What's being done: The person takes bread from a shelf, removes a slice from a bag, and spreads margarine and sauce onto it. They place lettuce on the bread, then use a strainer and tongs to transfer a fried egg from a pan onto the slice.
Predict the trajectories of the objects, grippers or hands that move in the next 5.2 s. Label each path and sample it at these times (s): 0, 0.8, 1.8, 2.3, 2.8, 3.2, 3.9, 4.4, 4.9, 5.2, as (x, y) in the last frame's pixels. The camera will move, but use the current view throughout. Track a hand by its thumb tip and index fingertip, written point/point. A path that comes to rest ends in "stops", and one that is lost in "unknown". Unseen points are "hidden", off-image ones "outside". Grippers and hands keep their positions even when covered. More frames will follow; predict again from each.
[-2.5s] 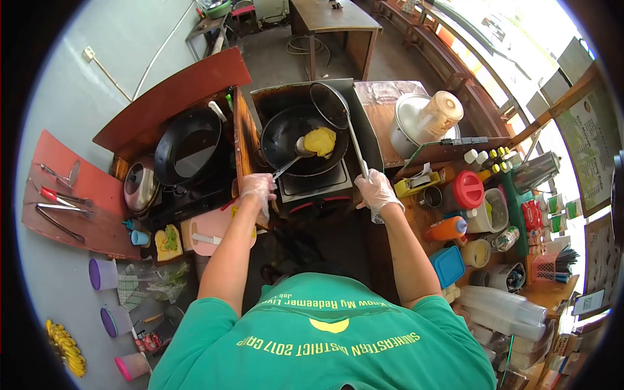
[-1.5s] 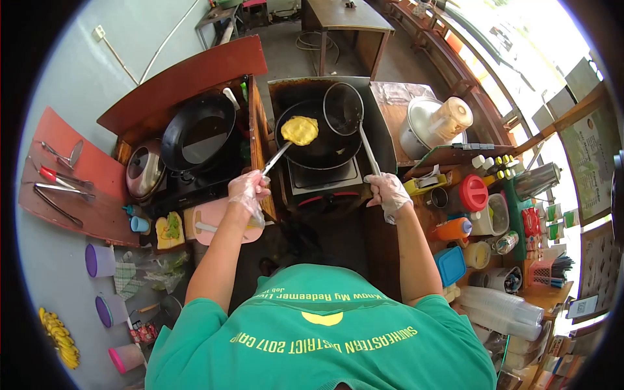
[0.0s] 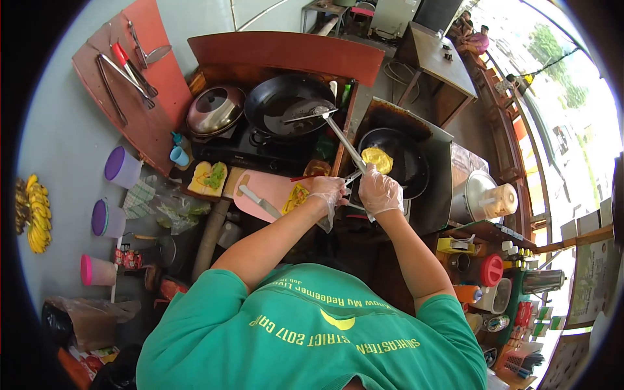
metal spatula with pink handle tip: (356, 175) (370, 157) (400, 168) (404, 159) (427, 151) (425, 154) (426, 165) (434, 169) (443, 164) (443, 164)
long-handled wire mesh strainer: (327, 117) (433, 181) (433, 178) (437, 162) (446, 133) (439, 137) (440, 152) (449, 154) (457, 145) (457, 144)
yellow fried egg: (376, 160) (393, 145) (431, 160) (428, 146) (440, 108) (431, 110) (431, 126) (441, 128) (450, 116) (450, 116)
left hand: (344, 181)/(345, 185) (352, 166)/(354, 168) (372, 176)/(371, 175) (380, 183)/(378, 175) (412, 194)/(414, 175) (411, 203)/(413, 183) (411, 214)/(414, 193) (418, 218)/(421, 197) (427, 219)/(430, 194) (427, 219)/(431, 194)
right hand: (368, 180)/(371, 177) (424, 215)/(424, 221) (428, 226)/(423, 220) (440, 218)/(432, 212) (437, 213)/(436, 200) (436, 222)/(436, 206) (434, 233)/(434, 218) (441, 240)/(441, 224) (452, 245)/(453, 224) (451, 245)/(451, 226)

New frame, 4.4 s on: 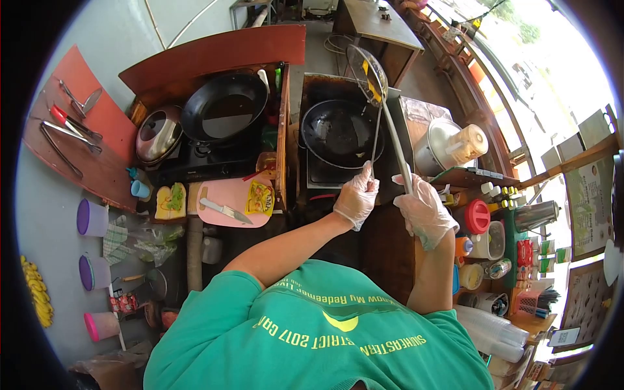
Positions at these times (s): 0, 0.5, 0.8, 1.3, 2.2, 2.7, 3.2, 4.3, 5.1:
metal spatula with pink handle tip: (377, 127) (383, 119) (383, 118) (384, 118) (370, 130) (356, 145) (361, 138) (367, 141) (368, 143)
long-handled wire mesh strainer: (384, 105) (388, 93) (388, 92) (389, 92) (384, 108) (384, 138) (368, 121) (374, 123) (375, 127)
yellow fried egg: (371, 81) (374, 65) (374, 66) (373, 63) (369, 83) (375, 122) (358, 96) (364, 101) (367, 107)
left hand: (375, 183)/(370, 160) (382, 181)/(377, 154) (383, 181)/(378, 154) (384, 180)/(379, 154) (356, 185)/(358, 165) (332, 184)/(333, 173) (356, 191)/(354, 172) (360, 194)/(357, 177) (362, 192)/(360, 176)
right hand: (400, 201)/(398, 183) (412, 204)/(408, 181) (412, 205)/(407, 183) (411, 205)/(408, 180) (399, 197)/(393, 186) (396, 199)/(390, 192) (377, 201)/(375, 191) (380, 204)/(377, 196) (377, 203)/(377, 196)

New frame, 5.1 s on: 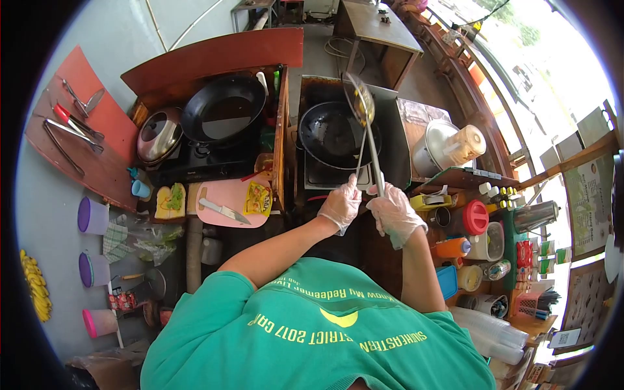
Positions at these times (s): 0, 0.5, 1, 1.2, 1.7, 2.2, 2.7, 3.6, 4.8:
metal spatula with pink handle tip: (363, 143) (354, 156) (338, 137) (334, 132) (348, 120) (357, 122) (362, 121) (367, 143) (371, 141)
long-handled wire mesh strainer: (369, 127) (358, 142) (372, 138) (369, 138) (379, 107) (370, 102) (373, 99) (377, 127) (382, 119)
yellow fried egg: (361, 107) (355, 126) (359, 122) (358, 125) (362, 88) (352, 79) (358, 73) (366, 107) (375, 100)
left hand: (357, 192)/(355, 176) (352, 197)/(348, 186) (320, 164)/(318, 157) (310, 158)/(311, 151) (318, 180)/(323, 160) (347, 192)/(346, 169) (359, 189)/(356, 165) (359, 196)/(359, 175) (364, 195)/(363, 175)
right hand: (371, 201)/(371, 195) (359, 199)/(359, 199) (392, 204)/(380, 194) (389, 205)/(378, 194) (402, 198)/(393, 185) (399, 206)/(393, 188) (403, 211)/(398, 187) (387, 196)/(385, 189) (386, 202)/(386, 197)

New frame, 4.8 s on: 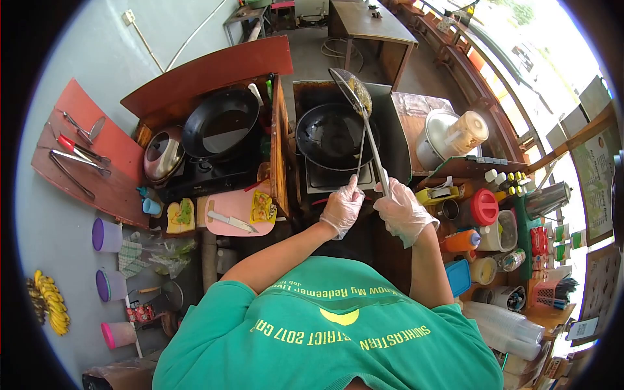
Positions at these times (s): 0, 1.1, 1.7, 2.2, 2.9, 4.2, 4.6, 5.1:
metal spatula with pink handle tip: (363, 139) (359, 142) (349, 154) (348, 145) (349, 136) (315, 157) stops
long-handled wire mesh strainer: (366, 116) (371, 128) (381, 146) (374, 132) (354, 121) (355, 148) (335, 148) (320, 164)
yellow fried egg: (359, 97) (363, 107) (363, 134) (363, 121) (344, 99) (337, 132) (320, 130) (309, 145)
red-handled metal tongs: (82, 152) (82, 152) (82, 152) (82, 152) (82, 152) (82, 152) (82, 152) (81, 139)
left hand: (360, 195)/(358, 175) (350, 189)/(351, 172) (334, 186)/(332, 177) (331, 194)/(330, 177) (345, 195)/(341, 174) (203, 174)/(198, 167) (68, 149)/(69, 145) (75, 137)/(75, 136)
right hand: (379, 201)/(379, 196) (376, 192)/(373, 187) (400, 194)/(392, 189) (393, 190)/(386, 186) (373, 199)/(369, 188) (379, 203)/(368, 194) (348, 201)/(339, 189) (326, 208)/(317, 195)

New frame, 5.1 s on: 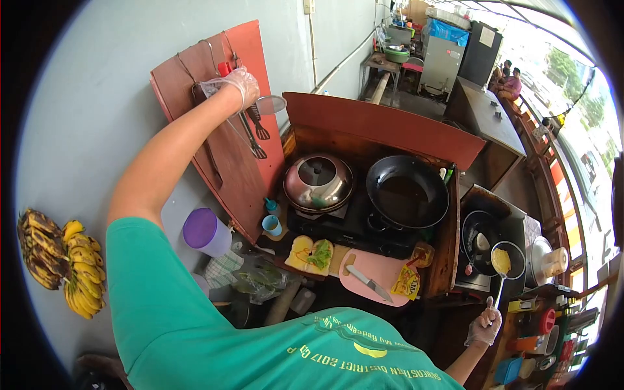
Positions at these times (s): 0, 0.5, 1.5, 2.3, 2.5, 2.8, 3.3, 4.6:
long-handled wire mesh strainer: (503, 277) (513, 261) (523, 258) (516, 272) (515, 274) (516, 272) (496, 242) (491, 215)
yellow fried egg: (500, 260) (510, 243) (516, 243) (508, 259) (507, 262) (492, 247) (458, 197) (322, 255)
red-handled metal tongs: (244, 105) (283, 130) (468, 218) (468, 235) (471, 241) (475, 239) (426, 212) (305, 281)
left hand: (245, 98)/(244, 97) (277, 134)/(279, 127) (466, 222)/(468, 215) (473, 235)/(467, 238) (472, 242)/(465, 246) (473, 242)/(468, 245) (423, 234)/(418, 244) (306, 296)/(308, 303)
right hand: (497, 309)/(491, 297) (500, 301)/(497, 291) (524, 322)/(519, 314) (525, 335)/(518, 327) (524, 336)/(518, 328) (525, 333)/(519, 325) (522, 313)/(514, 305) (513, 279)/(504, 269)

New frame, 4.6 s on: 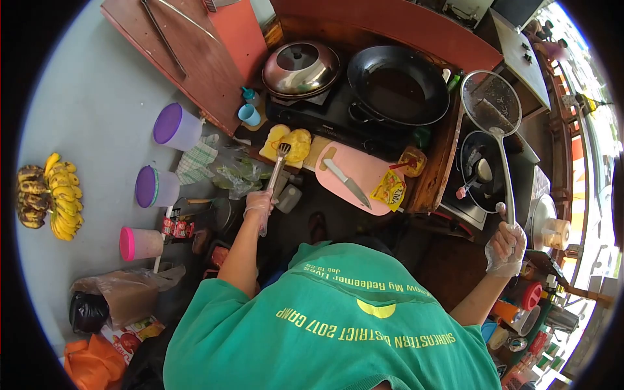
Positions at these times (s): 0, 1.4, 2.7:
long-handled wire mesh strainer: (498, 134) (489, 201) (484, 188)
red-handled metal tongs: (276, 174) (247, 66) (200, 21)
left hand: (272, 188)/(273, 197) (212, 56)/(220, 47) (194, 12)/(207, 4)
right hand: (511, 224)/(502, 207) (480, 234)/(476, 233) (435, 252)/(425, 253)

